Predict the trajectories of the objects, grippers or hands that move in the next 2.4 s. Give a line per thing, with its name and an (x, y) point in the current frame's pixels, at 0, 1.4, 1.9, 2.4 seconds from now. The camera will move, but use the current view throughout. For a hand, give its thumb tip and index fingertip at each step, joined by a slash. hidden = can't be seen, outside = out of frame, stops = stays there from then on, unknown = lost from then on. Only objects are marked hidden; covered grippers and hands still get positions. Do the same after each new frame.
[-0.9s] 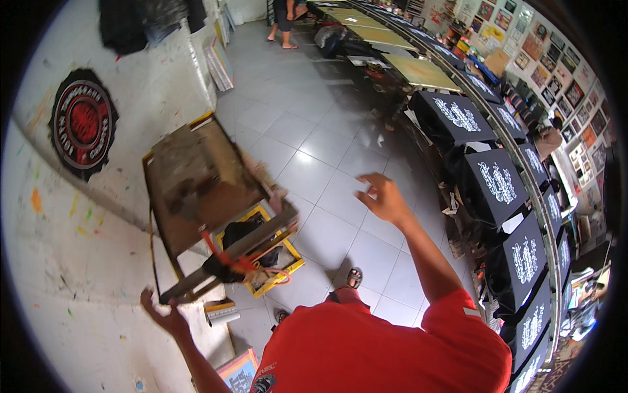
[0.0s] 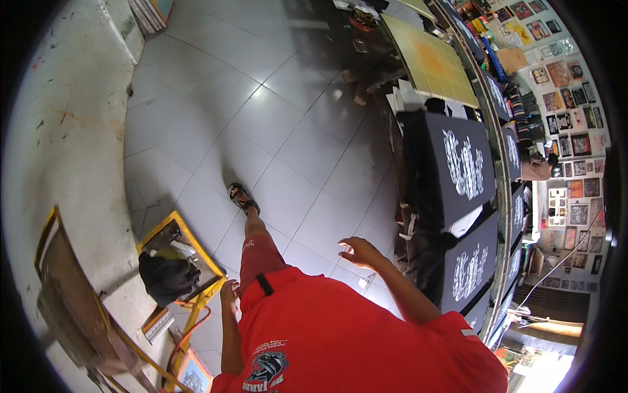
left hand: (230, 281)/(235, 281) (170, 8)/(169, 11) outside outside
right hand: (340, 256)/(341, 245) (269, 14)/(273, 20) outside outside

